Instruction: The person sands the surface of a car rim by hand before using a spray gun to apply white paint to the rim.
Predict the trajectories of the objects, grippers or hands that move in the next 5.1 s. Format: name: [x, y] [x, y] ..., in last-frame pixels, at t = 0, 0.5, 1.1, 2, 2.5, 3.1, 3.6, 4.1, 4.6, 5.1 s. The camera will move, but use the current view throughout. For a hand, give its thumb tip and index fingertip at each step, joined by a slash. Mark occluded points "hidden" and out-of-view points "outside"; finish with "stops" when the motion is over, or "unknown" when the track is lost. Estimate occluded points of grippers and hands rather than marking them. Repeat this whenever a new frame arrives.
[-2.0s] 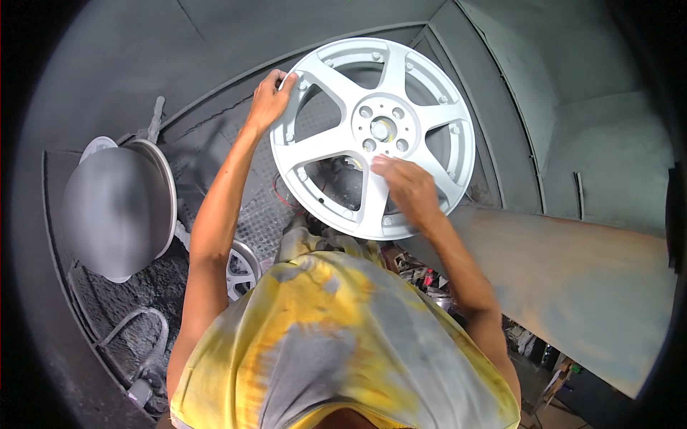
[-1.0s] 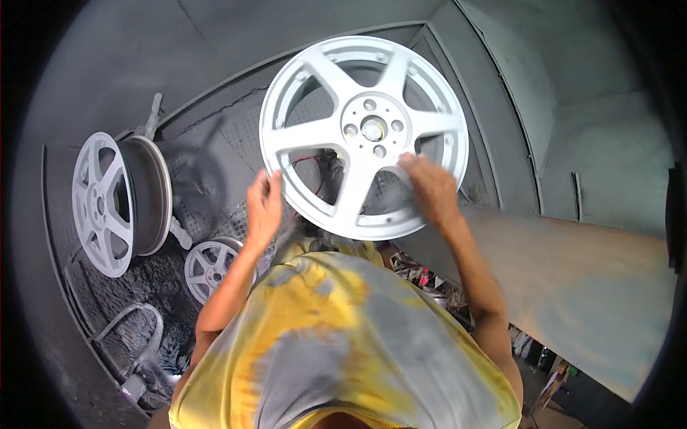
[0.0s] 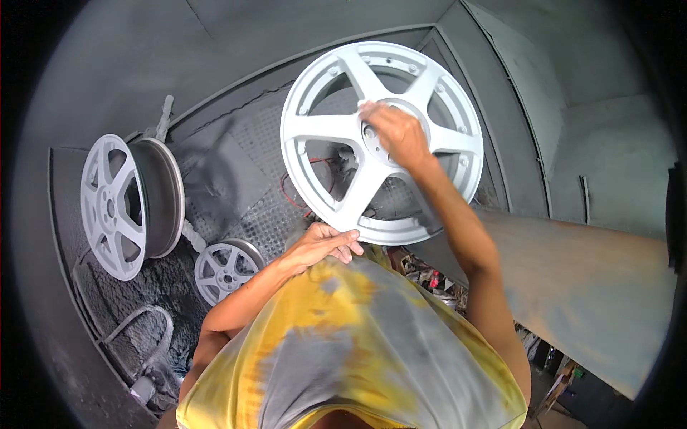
white six-spoke car rim: [384, 137] [385, 138] [392, 144] [400, 162] [411, 199] [417, 213] [419, 211] [418, 208] [419, 202] [418, 199]
small piece of sandpaper: [363, 105] [400, 200] [383, 183] [358, 174] [377, 201] [341, 234] [367, 126] [457, 133] [456, 117] [453, 114]
left hand: [355, 236]/[358, 247] [334, 150]/[333, 128] [320, 132]/[323, 120] [323, 189]/[330, 167] [327, 260]/[332, 237] [326, 267]/[334, 258] [308, 240]/[314, 228] [283, 167]/[293, 153] [326, 238]/[320, 220] [330, 168]/[321, 144]
right hand: [378, 122]/[366, 114] [410, 222]/[401, 211] [391, 204]/[381, 194] [364, 197]/[358, 189] [382, 219]/[376, 210] [350, 253]/[341, 250] [375, 143]/[369, 135] [462, 147]/[459, 139] [462, 127]/[459, 118] [459, 126]/[452, 117]

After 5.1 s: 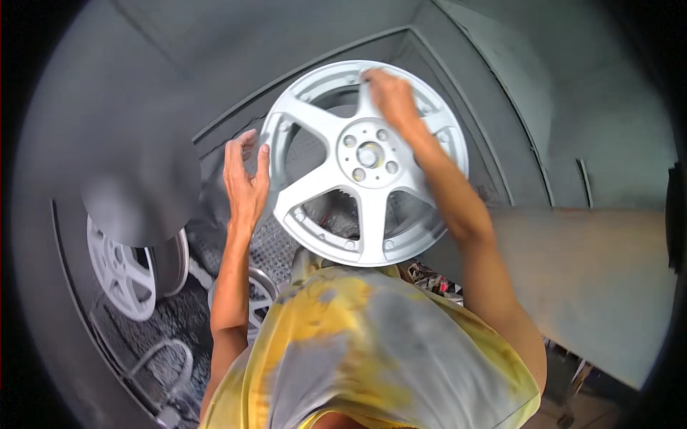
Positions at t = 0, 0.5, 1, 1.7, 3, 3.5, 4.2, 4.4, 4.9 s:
white six-spoke car rim: [367, 160] [362, 161] [364, 159] [363, 164] [364, 157] [363, 157] [349, 147] [331, 134] [331, 134]
small piece of sandpaper: [365, 75] [407, 122] [395, 195] [376, 189] [360, 194] [360, 116] [374, 178] [372, 170] [462, 297]
left hand: [267, 148]/[257, 133] [346, 159]/[336, 119] [334, 127]/[327, 108] [317, 183]/[301, 170] [334, 206]/[329, 170] [325, 196]/[316, 152] [318, 190]/[301, 165] [323, 186]/[319, 156] [380, 210]/[362, 182]
right hand: [375, 83]/[366, 78] [415, 137]/[408, 131] [404, 204]/[398, 198] [387, 198]/[379, 194] [367, 206]/[359, 198] [372, 127]/[360, 121] [377, 191]/[374, 181] [374, 181]/[374, 177] [455, 302]/[456, 297]

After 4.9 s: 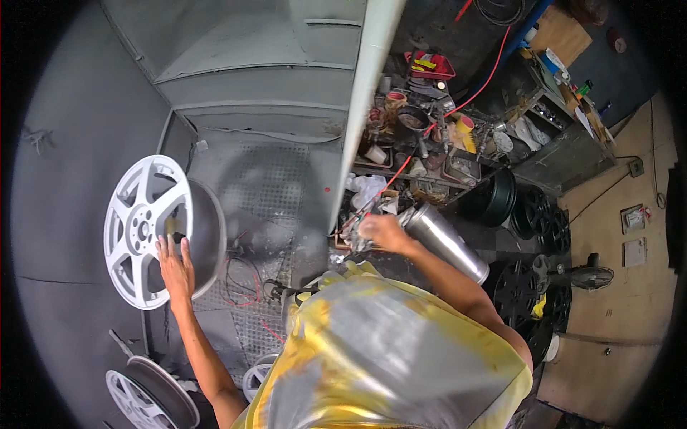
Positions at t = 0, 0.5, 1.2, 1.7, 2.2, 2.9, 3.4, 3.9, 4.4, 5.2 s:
small piece of sandpaper: [363, 223] [454, 136] hidden hidden hidden hidden hidden hidden hidden hidden
spray gun with paint cup: outside outside outside outside outside [88, 252] [126, 115] [121, 198] [116, 189] [156, 148]
left hand: [183, 242]/[169, 237] [277, 303]/[272, 311] [261, 397]/[269, 395] outside outside [140, 279]/[124, 276] [166, 200]/[159, 183] [153, 237]/[153, 235] [142, 227]/[128, 211] [125, 239]/[127, 246]
right hand: [362, 233]/[359, 229] [460, 150]/[455, 149] [329, 255]/[339, 257] [290, 306]/[297, 299] [257, 350]/[260, 342] [112, 288]/[107, 266] [121, 140]/[125, 137] [144, 204]/[150, 201] [130, 201]/[136, 197] [161, 157]/[169, 151]

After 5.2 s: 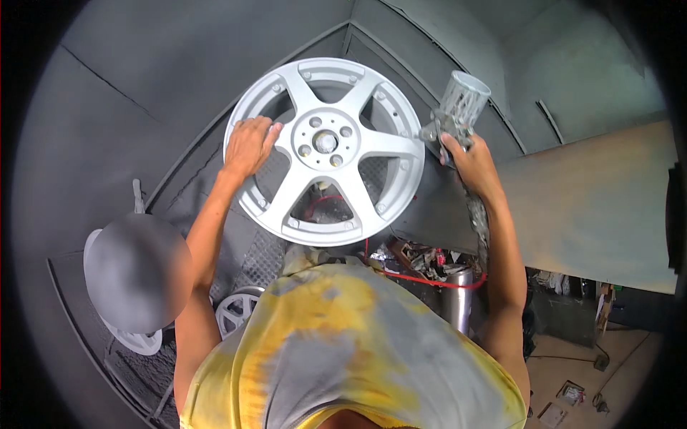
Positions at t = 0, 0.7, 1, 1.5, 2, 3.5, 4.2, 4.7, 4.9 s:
white six-spoke car rim: [324, 148] [336, 145] [333, 149] [321, 148] [321, 148] [326, 135] [338, 135] stops
spray gun with paint cup: [451, 123] [425, 185] [423, 159] [397, 135] [316, 84] [516, 192] [455, 161] [483, 169] [463, 186]
left hand: [279, 127]/[268, 131] [306, 169]/[285, 153] [338, 211]/[317, 205] [430, 248]/[431, 242] [368, 197]/[370, 193] [290, 221]/[309, 210] [266, 203]/[286, 197] [260, 177]/[265, 170] [279, 208]/[294, 203]
right hand: [444, 135]/[444, 131] [419, 216]/[414, 207] [416, 190]/[412, 184] [392, 175]/[388, 166] [312, 112]/[314, 107] [502, 203]/[499, 191] [442, 189]/[435, 168] [468, 191]/[469, 183] [452, 208]/[451, 196]

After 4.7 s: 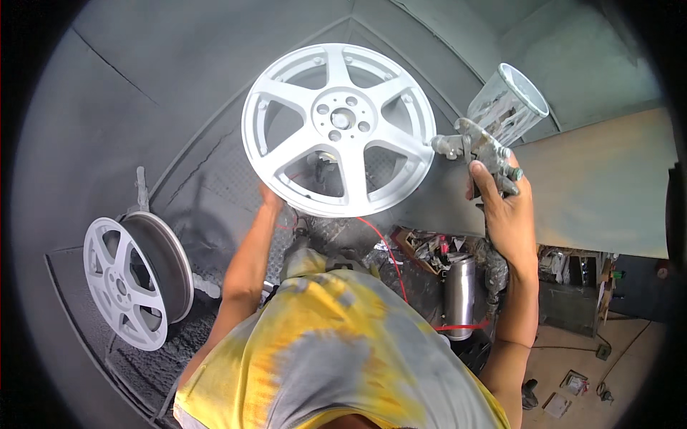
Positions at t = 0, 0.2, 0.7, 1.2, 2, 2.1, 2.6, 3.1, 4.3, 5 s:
spray gun with paint cup: [487, 140] [472, 154] [437, 93] [486, 159] [401, 144] [390, 161] [393, 182] [397, 166] [365, 192] [392, 165]
left hand: [269, 166]/[274, 160] [287, 196]/[301, 192] [298, 213]/[309, 212] [264, 180]/[283, 178] [314, 206]/[319, 209] [332, 211]/[337, 214] [303, 204]/[311, 207] [298, 197]/[302, 203] [314, 208]/[323, 204] [316, 208]/[323, 201]
right hand: [474, 165]/[475, 160] [460, 180]/[459, 171] [425, 116]/[425, 110] [474, 182]/[472, 174] [387, 173]/[389, 168] [380, 194]/[383, 186] [384, 215]/[386, 197] [385, 198]/[389, 189] [358, 227]/[358, 214] [379, 198]/[382, 196]

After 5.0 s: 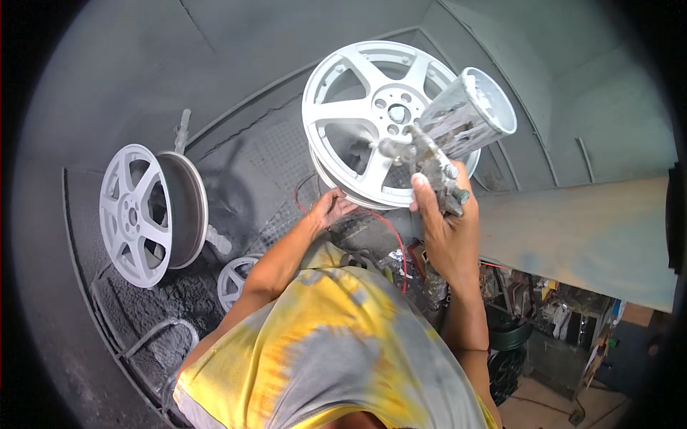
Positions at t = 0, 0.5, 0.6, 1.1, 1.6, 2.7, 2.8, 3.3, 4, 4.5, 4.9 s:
white six-spoke car rim: [393, 121] [388, 120] [387, 119] [385, 122] [383, 123] [381, 124] [383, 125] [382, 127] [378, 132] [382, 137] [391, 138]
spray gun with paint cup: [436, 149] [520, 206] [534, 207] [517, 157] [525, 162] [517, 150] [515, 149] [544, 168] [508, 131] [475, 62] [461, 35]
left hand: [344, 194]/[353, 189] [373, 206]/[374, 203] [374, 207]/[375, 203] [345, 200]/[350, 197] [299, 148]/[315, 147] [300, 123]/[314, 123] [298, 112]/[312, 113] [309, 143]/[323, 143] [300, 105]/[313, 107] [300, 101]/[312, 103] [310, 147]/[317, 151]
right hand: [418, 177]/[421, 177] [500, 221]/[502, 216] [516, 219]/[515, 221] [498, 167]/[500, 171] [510, 172]/[508, 173] [501, 161]/[500, 162] [499, 162]/[496, 162] [528, 174]/[526, 175] [492, 143]/[493, 143] [457, 68]/[462, 74] [443, 41]/[453, 50]

